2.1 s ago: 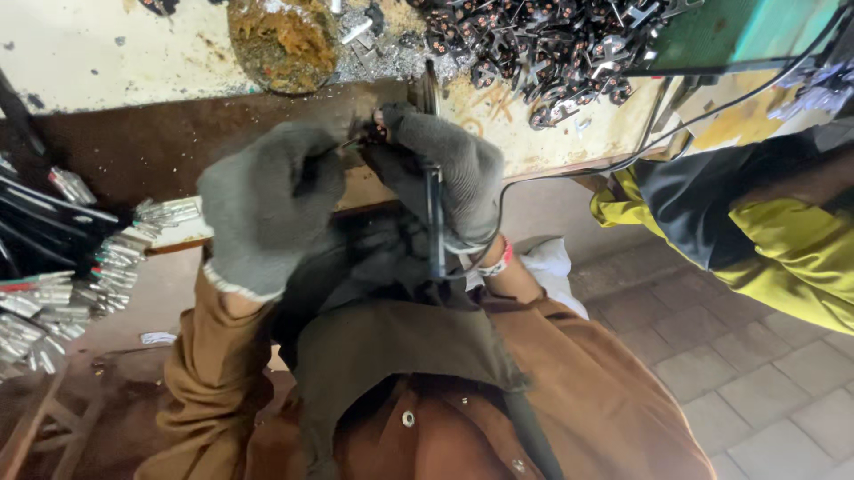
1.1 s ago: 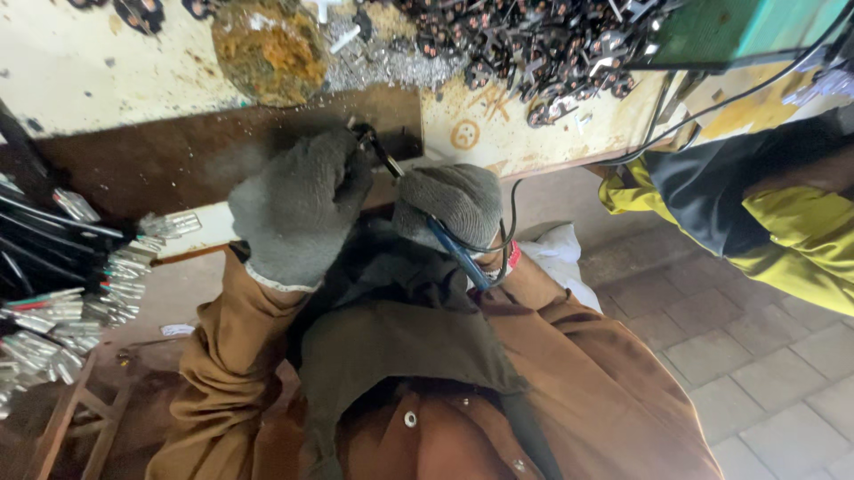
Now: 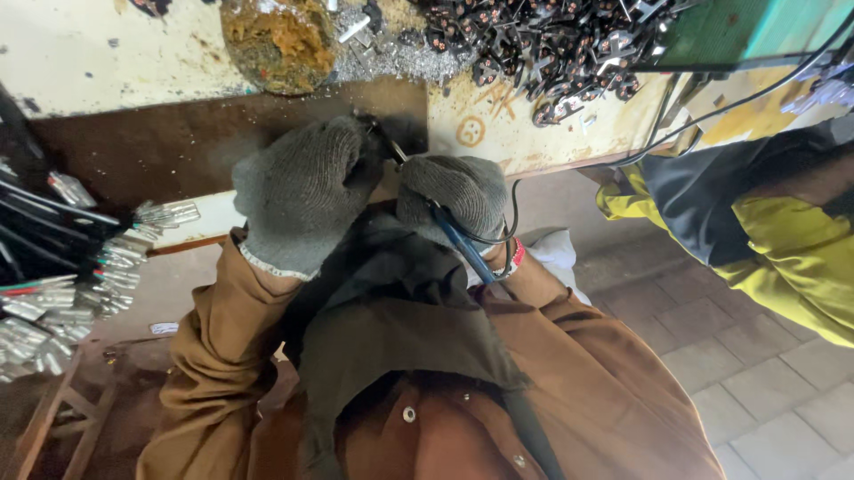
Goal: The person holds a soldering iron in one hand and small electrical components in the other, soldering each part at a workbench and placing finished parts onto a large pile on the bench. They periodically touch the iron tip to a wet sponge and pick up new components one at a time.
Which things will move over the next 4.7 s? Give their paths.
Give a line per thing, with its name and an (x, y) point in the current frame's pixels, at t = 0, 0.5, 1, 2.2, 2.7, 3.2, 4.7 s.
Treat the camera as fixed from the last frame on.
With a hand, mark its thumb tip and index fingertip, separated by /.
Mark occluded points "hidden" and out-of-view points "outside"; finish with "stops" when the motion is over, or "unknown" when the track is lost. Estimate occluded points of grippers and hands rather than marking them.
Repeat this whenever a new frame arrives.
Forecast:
soldering iron with blue handle: (434, 208) (437, 207) (505, 226) (441, 185) (462, 185) (474, 184) (431, 180)
black cable with red and green wires: (355, 157) (353, 157) (332, 174) (333, 179) (352, 169) (233, 85) (344, 157)
round black plug insert: (364, 124) (366, 127) (350, 148) (349, 129) (366, 131) outside (363, 141)
left hand: (372, 152)/(359, 146) (369, 153)/(353, 148) (349, 166)/(341, 166) (340, 186)/(323, 156) (356, 184)/(357, 171) (240, 97)/(237, 77) (353, 166)/(344, 150)
right hand: (395, 206)/(410, 174) (427, 175)/(424, 189) (435, 186)/(443, 174) (371, 191)/(386, 172) (380, 184)/(399, 157) (417, 157)/(418, 128) (381, 187)/(406, 138)

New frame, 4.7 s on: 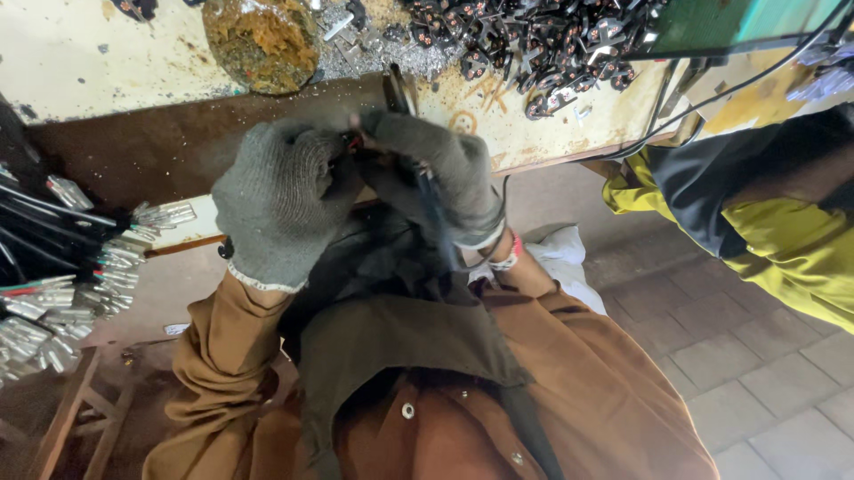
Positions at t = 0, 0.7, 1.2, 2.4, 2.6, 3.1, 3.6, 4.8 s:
soldering iron with blue handle: (423, 176) (423, 216) (432, 211) (489, 176) (445, 178) (456, 193) (402, 151) (456, 164)
black cable with red and green wires: (336, 155) (343, 164) (347, 158) (345, 155) (306, 158) (311, 157) (304, 150) (299, 196)
round black plug insert: (355, 139) (350, 143) (351, 138) (350, 142) (314, 146) (319, 144) (316, 134) (353, 170)
round black plug insert: hidden hidden hidden hidden hidden (394, 130) hidden (369, 111)
left hand: (347, 164)/(337, 148) (347, 165)/(343, 158) (351, 167)/(344, 151) (338, 162)/(339, 155) (305, 161)/(306, 153) (301, 163)/(307, 155) (309, 159)/(305, 162) (266, 224)/(251, 194)
right hand: (374, 185)/(396, 135) (396, 217)/(398, 190) (400, 216)/(404, 181) (429, 188)/(436, 179) (414, 184)/(419, 189) (424, 131)/(448, 114) (362, 130)/(382, 108) (402, 148)/(417, 136)

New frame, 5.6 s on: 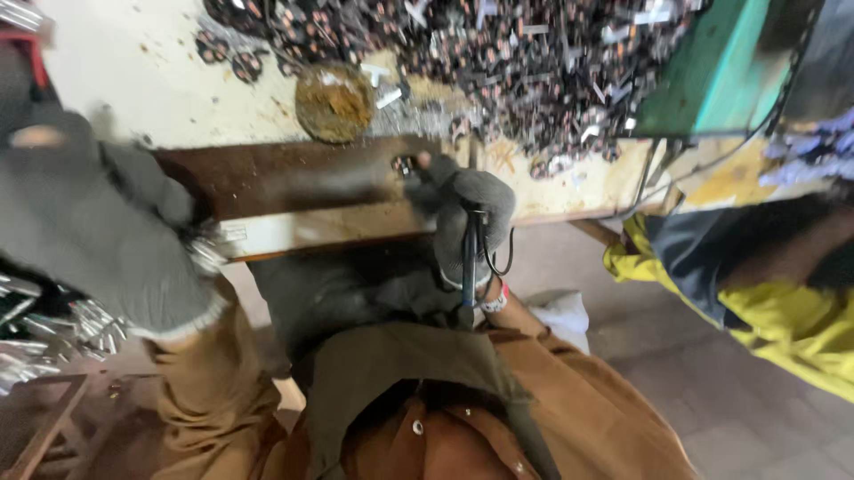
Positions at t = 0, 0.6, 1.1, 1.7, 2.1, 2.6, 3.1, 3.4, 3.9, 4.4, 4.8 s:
soldering iron with blue handle: (474, 220) (451, 239) (457, 225) (457, 237) (457, 231) (462, 242) (458, 240) (465, 228) (460, 221) (446, 215) (453, 208)
black cable with red and green wires: hidden (374, 239) (373, 231) (375, 233) (373, 239) (382, 239) (374, 243) (376, 242) (379, 241) (289, 133) (320, 197)
left hand: (218, 168)/(180, 147) (368, 255)/(363, 243) (364, 245)/(358, 230) (369, 252)/(364, 233) (358, 245)/(359, 235) (368, 248)/(368, 234) (364, 247)/(368, 236) (364, 246)/(366, 243) (376, 248)/(374, 241) (298, 147)/(291, 137) (336, 191)/(327, 184)
right hand: (441, 197)/(449, 184) (419, 221)/(428, 194) (391, 233)/(403, 218) (381, 248)/(427, 204) (391, 235)/(412, 212) (383, 245)/(402, 228) (387, 247)/(410, 229) (392, 251)/(401, 220) (399, 236)/(423, 214) (400, 187)/(426, 179) (415, 186)/(436, 171)

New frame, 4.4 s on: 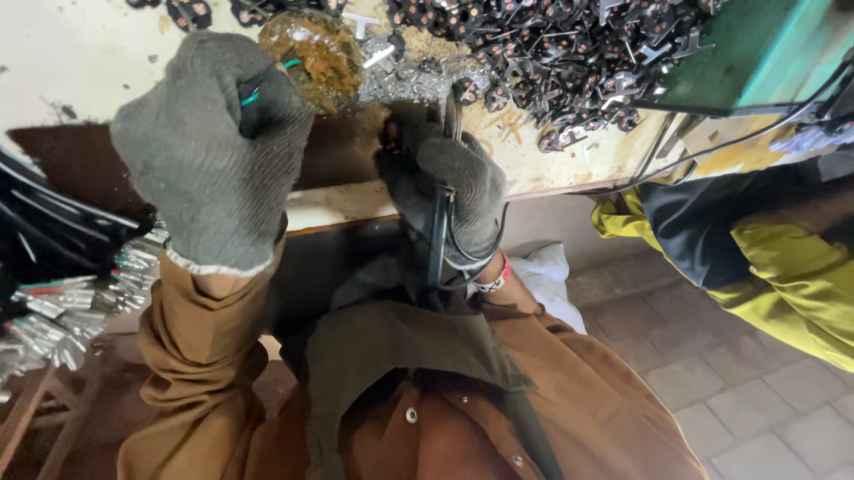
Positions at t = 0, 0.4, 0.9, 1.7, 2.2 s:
soldering iron with blue handle: (444, 191) (453, 184) (451, 223) (425, 233) (434, 232)
round black plug insert: (392, 133) (395, 142) (368, 151) stops
black cable with red and green wires: (254, 96) (298, 173) (344, 171) (348, 176) (354, 176)
left hand: (266, 113)/(257, 103) (316, 165)/(305, 157) (353, 164)/(354, 155) (360, 171)/(355, 164) (368, 173)/(360, 153)
right hand: (391, 158)/(421, 150) (408, 156)/(435, 143) (417, 214)/(429, 198) (399, 227)/(408, 204) (400, 224)/(410, 204)

